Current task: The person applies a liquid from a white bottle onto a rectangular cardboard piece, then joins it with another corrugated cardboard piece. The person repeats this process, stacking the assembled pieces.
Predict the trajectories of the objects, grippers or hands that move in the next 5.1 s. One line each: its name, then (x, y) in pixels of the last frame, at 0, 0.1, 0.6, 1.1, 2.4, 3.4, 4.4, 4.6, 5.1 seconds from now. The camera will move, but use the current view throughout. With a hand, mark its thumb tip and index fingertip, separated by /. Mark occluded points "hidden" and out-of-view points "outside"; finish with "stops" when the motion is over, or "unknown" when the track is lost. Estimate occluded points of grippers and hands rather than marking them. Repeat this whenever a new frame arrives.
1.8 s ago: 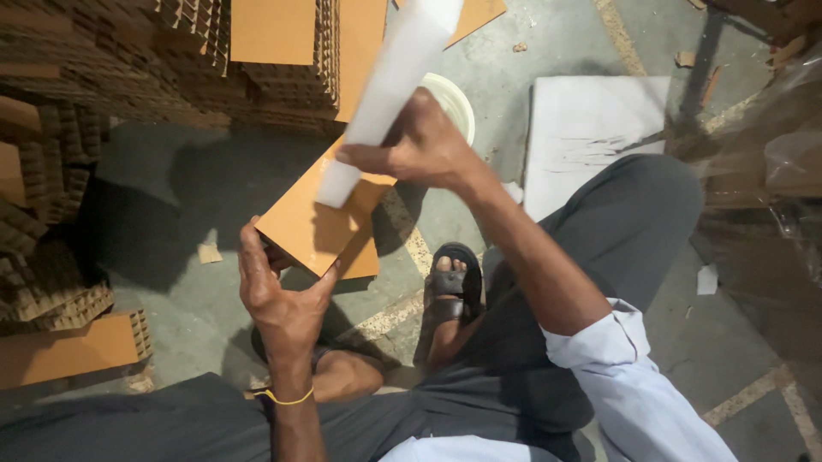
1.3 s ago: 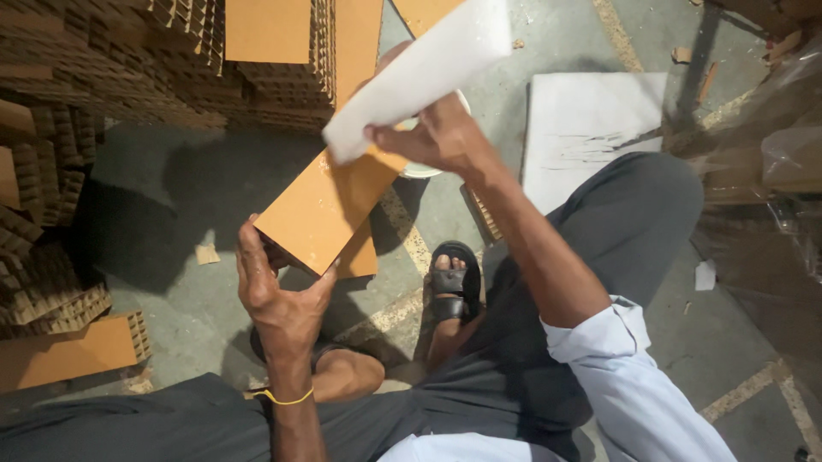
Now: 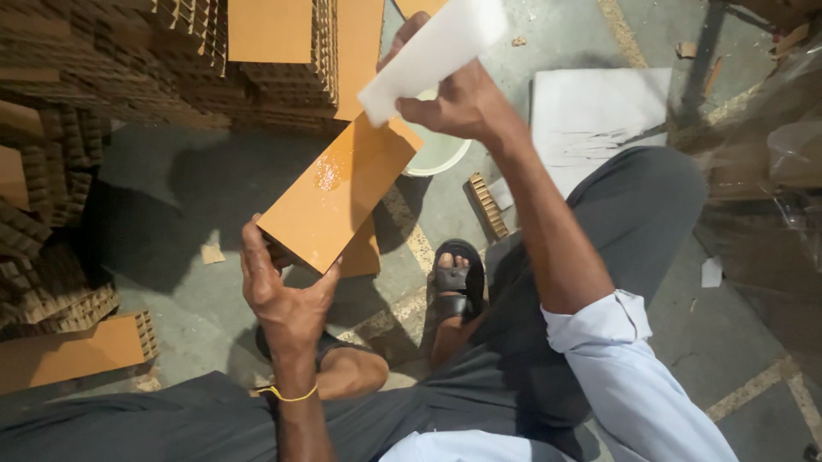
orange honeycomb cardboard block: (339, 190) (339, 188) (337, 184) (339, 182) (331, 180) (327, 187) (321, 180) (332, 183) (332, 186)
white foam strip: (432, 54) (445, 59) (483, 62) (463, 91) (473, 91) (459, 113) (435, 132) (467, 84) (471, 83)
right hand: (401, 104)/(393, 63) (420, 116)/(412, 69) (445, 113)/(444, 68) (433, 123)/(426, 78) (431, 144)/(424, 97) (400, 157)/(407, 119) (382, 185)/(385, 147) (425, 118)/(419, 87) (426, 134)/(420, 101)

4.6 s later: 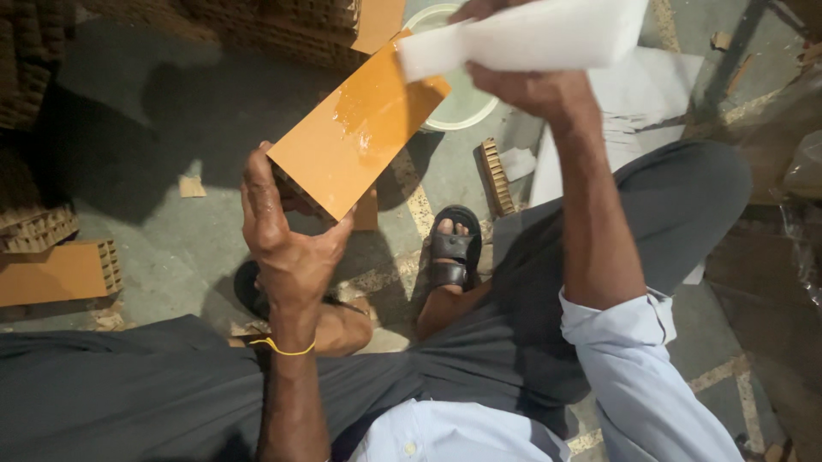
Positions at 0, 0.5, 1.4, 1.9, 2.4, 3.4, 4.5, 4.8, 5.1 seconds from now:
orange honeycomb cardboard block: (356, 126) (355, 129) (352, 127) (353, 129) (356, 132) (342, 134) (349, 133) (348, 129) (344, 141)
white foam strip: (524, 36) (529, 35) (520, 26) (490, 26) (508, 0) (470, 40) (569, 15) (586, 27) (560, 36)
left hand: (349, 197)/(261, 142) (350, 204)/(263, 142) (348, 198)/(261, 143) (347, 199)/(259, 144) (350, 203)/(264, 146) (336, 205)/(241, 151) (348, 206)/(252, 149) (342, 209)/(252, 148) (336, 201)/(247, 159)
right hand: (467, 68)/(470, 30) (466, 86)/(467, 47) (482, 67)/(494, 35) (464, 21)/(473, 10) (458, 0)/outside (456, 77)/(461, 41) (580, 10)/(585, 9) (587, 16)/(566, 33) (584, 25)/(555, 31)

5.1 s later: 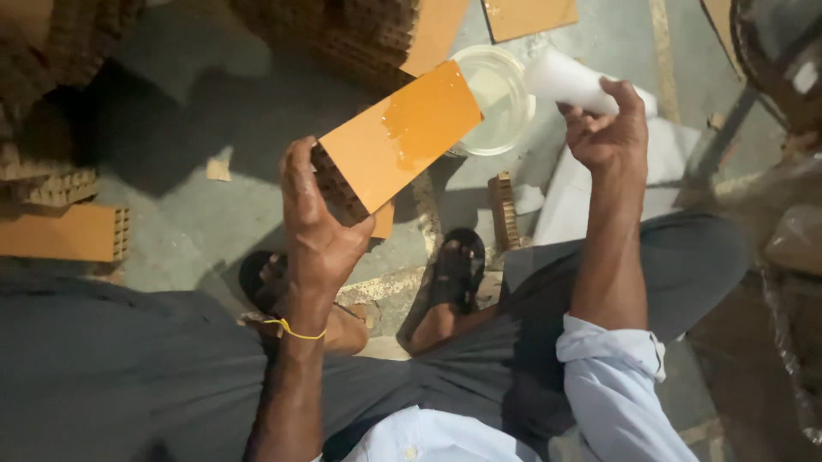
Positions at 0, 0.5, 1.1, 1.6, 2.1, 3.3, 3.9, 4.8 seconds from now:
orange honeycomb cardboard block: (398, 136) (394, 135) (388, 147) (381, 138) (383, 148) (385, 144) (393, 143) (384, 156)
white foam strip: (584, 85) (575, 62) (517, 45) (544, 56) (540, 44) (551, 45) (560, 32) (523, 111)
left hand: (376, 192)/(310, 135) (372, 196)/(303, 132) (378, 197)/(308, 134) (388, 194)/(311, 131) (389, 199)/(319, 136) (378, 201)/(320, 136) (378, 195)/(330, 134) (389, 196)/(328, 143)
right hand: (608, 79)/(579, 80) (613, 53)/(572, 60) (459, 71)/(460, 68) (462, 107)/(478, 69) (479, 50)/(509, 37) (479, 62)/(497, 49) (474, 64)/(511, 47) (414, 145)/(427, 116)

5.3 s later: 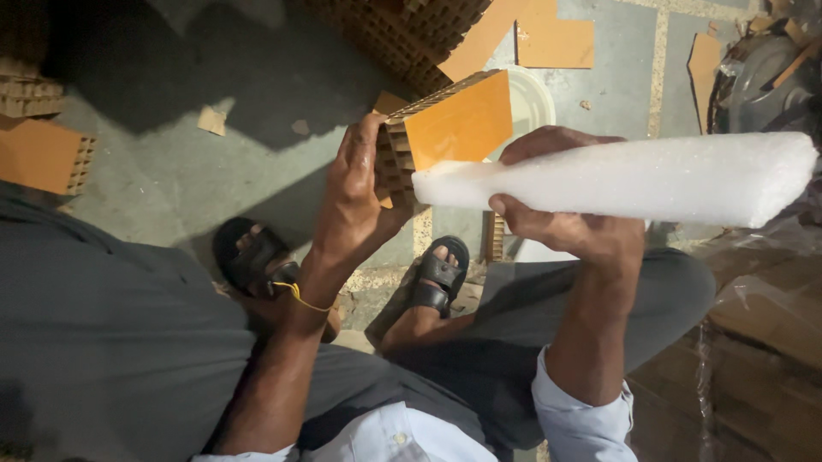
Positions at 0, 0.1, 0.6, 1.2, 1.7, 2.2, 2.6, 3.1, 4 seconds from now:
orange honeycomb cardboard block: (450, 128) (448, 128) (452, 118) (451, 150) (462, 138) (469, 133) (469, 137) (459, 130) (468, 141)
white foam strip: (616, 180) (614, 182) (612, 168) (617, 168) (624, 121) (613, 166) (630, 202) (613, 214) (641, 208)
left hand: (440, 189)/(388, 110) (438, 184)/(387, 108) (435, 181)/(395, 113) (434, 195)/(403, 136) (428, 207)/(404, 128) (418, 196)/(402, 126) (420, 202)/(407, 131) (403, 155)/(388, 136) (440, 196)/(416, 140)
right hand: (489, 194)/(511, 164) (489, 202)/(511, 168) (495, 160)/(520, 132) (520, 144)/(558, 110) (549, 125)/(558, 115) (504, 191)/(515, 154) (566, 249)/(536, 209) (561, 204)/(547, 155) (608, 207)/(553, 175)

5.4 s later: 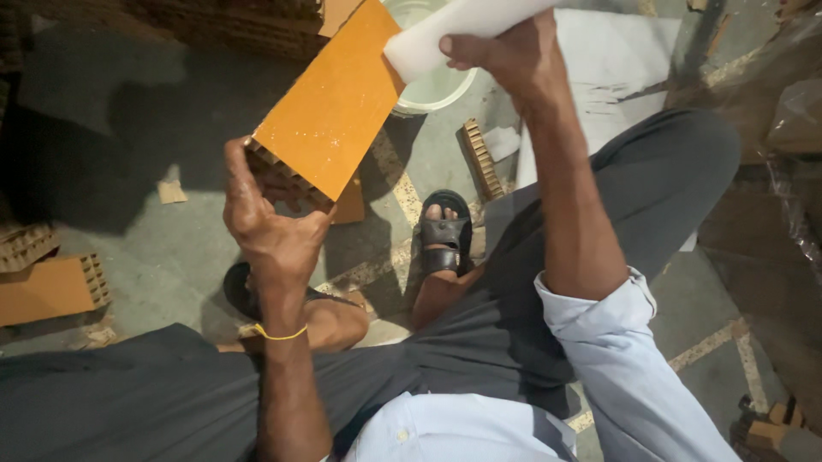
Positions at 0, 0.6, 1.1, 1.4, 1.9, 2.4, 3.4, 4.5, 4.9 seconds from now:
orange honeycomb cardboard block: (330, 103) (337, 89) (343, 105) (339, 91) (353, 92) (374, 102) (359, 98) (318, 86) (314, 100)
white foam strip: (469, 23) (464, 86) (518, 131) (511, 143) (519, 73) (506, 87) (645, 2) (452, 243) (535, 108)
left hand: (345, 183)/(268, 138) (350, 177)/(271, 138) (345, 183)/(271, 139) (333, 177)/(262, 133) (358, 190)/(280, 124) (361, 196)/(309, 135) (344, 191)/(273, 140) (317, 198)/(241, 157) (319, 208)/(221, 158)
right hand: (446, 42)/(458, 15) (392, 158)/(388, 118) (491, 174)/(431, 147) (471, 145)/(412, 138) (440, 112)/(428, 81) (443, 111)/(448, 75) (605, 3)/outside (365, 234)/(372, 215) (443, 99)/(473, 61)

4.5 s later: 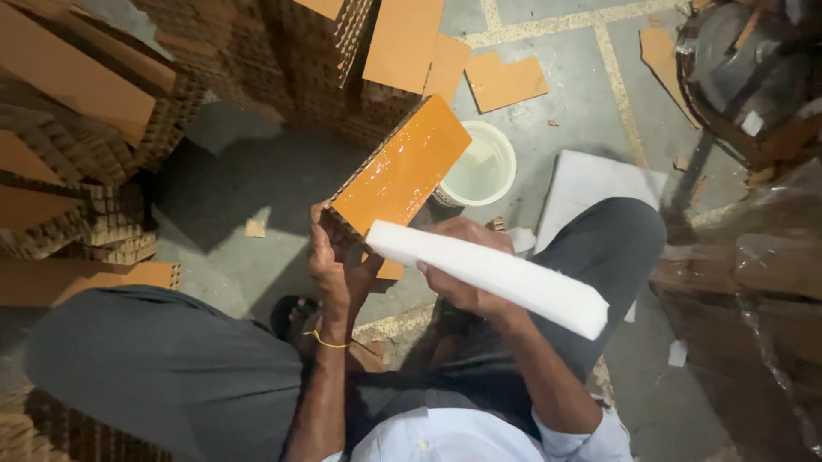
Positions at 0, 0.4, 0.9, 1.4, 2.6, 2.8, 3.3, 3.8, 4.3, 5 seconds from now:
orange honeycomb cardboard block: (398, 169) (391, 178) (389, 174) (339, 190) (311, 207) stops
white foam strip: (488, 272) (548, 196) (511, 195) (639, 139) (594, 147) (592, 145) (503, 137) (486, 145) (577, 126) (581, 127)
orange honeycomb cardboard block: (390, 268) (390, 268) (390, 268) (390, 268) (390, 268) (390, 268) (390, 268) (393, 206) (571, 119) (551, 138)
left hand: (387, 239)/(346, 203) (387, 247)/(332, 202) (381, 244)/(337, 207) (325, 267)/(265, 217) (323, 252)/(321, 260) (336, 257)/(333, 273) (403, 269)/(352, 255) (392, 297)/(341, 264) (389, 261)/(350, 207) (398, 259)/(351, 205)
right hand: (426, 259)/(435, 246) (486, 184)/(508, 163) (442, 214)/(444, 193) (591, 142)/(648, 132) (547, 152)/(550, 149) (549, 151)/(549, 145) (494, 166)/(503, 160) (485, 163)/(494, 152) (548, 140)/(547, 139) (552, 139)/(545, 141)

